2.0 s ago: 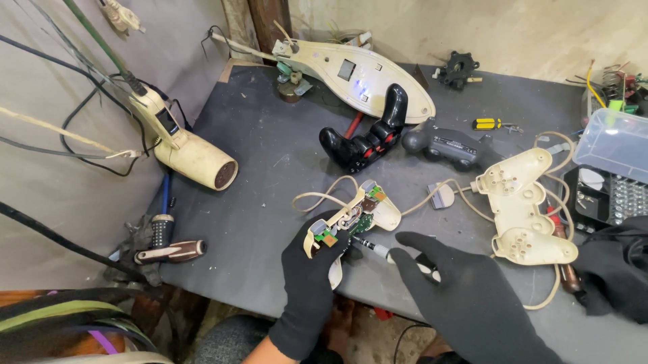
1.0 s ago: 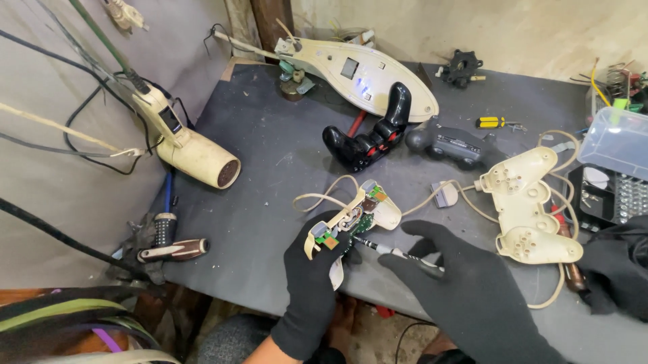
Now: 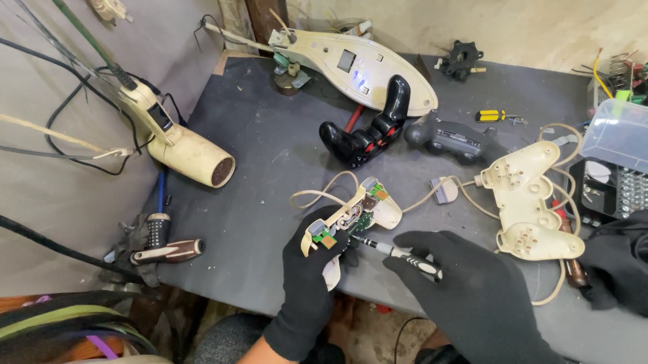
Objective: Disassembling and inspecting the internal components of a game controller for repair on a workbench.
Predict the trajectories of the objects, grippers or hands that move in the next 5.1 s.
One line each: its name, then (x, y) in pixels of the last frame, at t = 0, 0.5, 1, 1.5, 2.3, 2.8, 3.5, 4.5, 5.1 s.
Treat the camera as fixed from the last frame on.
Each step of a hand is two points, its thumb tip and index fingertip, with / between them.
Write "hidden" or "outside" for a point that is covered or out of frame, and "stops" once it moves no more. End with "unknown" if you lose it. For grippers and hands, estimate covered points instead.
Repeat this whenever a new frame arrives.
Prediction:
opened cream controller with circuit boards: (349, 219) (343, 220) (344, 217) (344, 215) (339, 216) (342, 215) (343, 214) (349, 202) (352, 207)
grey and black precision screwdriver: (399, 254) (392, 256) (389, 257) (386, 254) (387, 255) (385, 254) (387, 252) (402, 238) (440, 221)
left hand: (345, 236)/(342, 212) (339, 234)/(335, 210) (339, 233)/(332, 207) (339, 232)/(332, 208) (335, 235)/(327, 209) (338, 233)/(327, 208) (336, 232)/(329, 207) (345, 216)/(336, 191) (346, 220)/(342, 198)
right hand: (393, 262)/(400, 240) (387, 263)/(397, 236) (388, 268)/(392, 250) (404, 271)/(392, 248) (382, 262)/(388, 244) (389, 262)/(389, 250) (385, 257)/(387, 238) (402, 246)/(402, 227) (448, 235)/(444, 215)

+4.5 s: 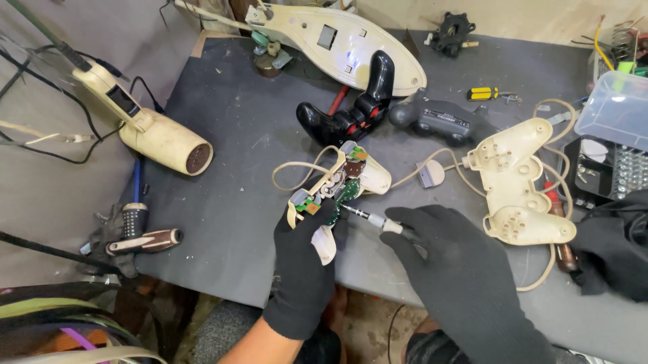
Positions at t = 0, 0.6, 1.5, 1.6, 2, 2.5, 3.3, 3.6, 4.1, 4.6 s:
opened cream controller with circuit boards: (335, 189) (338, 194) (343, 199) (344, 199) (343, 199) (345, 205) (350, 207) (349, 208) (349, 203) (353, 213)
grey and black precision screwdriver: (390, 225) (431, 207) (518, 235) (517, 239) (522, 236) (514, 236) (492, 227) (512, 228) (458, 237) (401, 247)
left hand: (330, 204)/(322, 178) (331, 208)/(328, 184) (338, 215)/(333, 197) (339, 216)/(338, 198) (339, 219)/(334, 198) (339, 219)/(337, 199) (344, 227)/(343, 206) (344, 225)/(341, 206) (335, 219)/(344, 205) (343, 228)/(349, 208)
right hand: (389, 234)/(390, 215) (438, 222)/(435, 201) (514, 246)/(492, 222) (499, 237)/(483, 231) (505, 235)/(486, 207) (487, 216)/(481, 221) (473, 220)/(466, 223) (482, 211)/(479, 218) (471, 198)/(448, 216) (372, 243)/(372, 202)

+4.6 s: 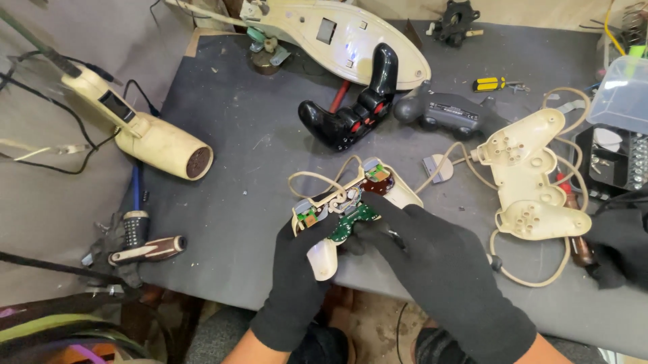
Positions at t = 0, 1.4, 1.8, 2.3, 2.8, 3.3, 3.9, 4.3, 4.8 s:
opened cream controller with circuit boards: (346, 207) (350, 206) (349, 215) (354, 209) (355, 209) (358, 210) (357, 214) (361, 216) (370, 221)
grey and black precision screwdriver: (395, 239) (442, 253) (444, 264) (448, 280) (437, 284) (439, 286) (441, 284) (441, 285) (433, 288)
left hand: (336, 223)/(342, 202) (321, 219)/(337, 209) (312, 225)/(324, 208) (326, 222)/(342, 211) (323, 219)/(342, 214) (335, 252)/(331, 232) (337, 229)/(352, 207) (348, 242)/(337, 224) (379, 273)/(302, 178)
right hand: (366, 236)/(365, 195) (408, 238)/(390, 252) (404, 231)/(396, 245) (403, 214)/(396, 255) (402, 219)/(400, 259) (401, 224)/(399, 254) (394, 225)/(401, 258) (395, 217)/(400, 254) (406, 208)/(401, 235)

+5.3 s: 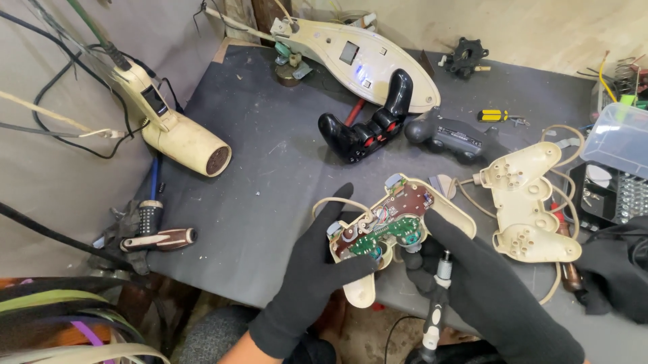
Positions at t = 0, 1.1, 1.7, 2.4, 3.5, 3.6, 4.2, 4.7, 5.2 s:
opened cream controller with circuit boards: (385, 225) (382, 225) (385, 230) (388, 232) (387, 234) (387, 234) (387, 228) (386, 226) (393, 236)
grey and black precision screwdriver: (439, 293) (440, 296) (440, 295) (442, 296) (441, 296) (441, 297) (448, 296) stops
left hand: (374, 258)/(351, 188) (360, 247)/(362, 213) (377, 269)/(366, 221) (383, 281)/(369, 225) (379, 280)/(372, 223) (386, 286)/(373, 224) (379, 280)/(367, 218) (349, 241)/(359, 215) (347, 245)/(365, 222)
right hand: (428, 215)/(408, 238) (411, 219)/(404, 235) (418, 237)/(406, 234) (426, 279)/(404, 237) (407, 227)/(400, 229) (407, 225)/(398, 223) (419, 230)/(430, 271) (421, 225)/(441, 273) (432, 257)/(420, 235)

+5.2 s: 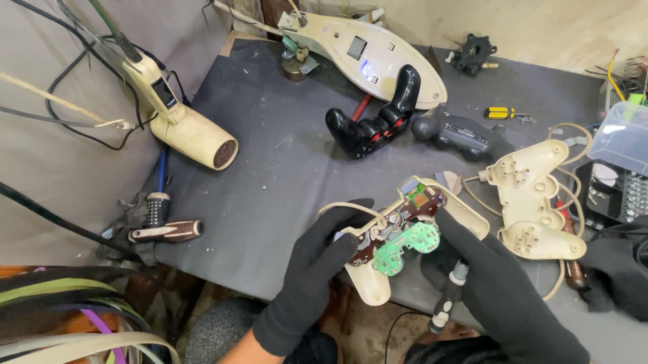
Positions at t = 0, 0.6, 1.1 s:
left hand: (353, 237)/(371, 215) (389, 271)/(386, 221) (377, 248)/(368, 195)
right hand: (436, 251)/(424, 230) (435, 269)/(420, 224) (429, 264)/(419, 219)

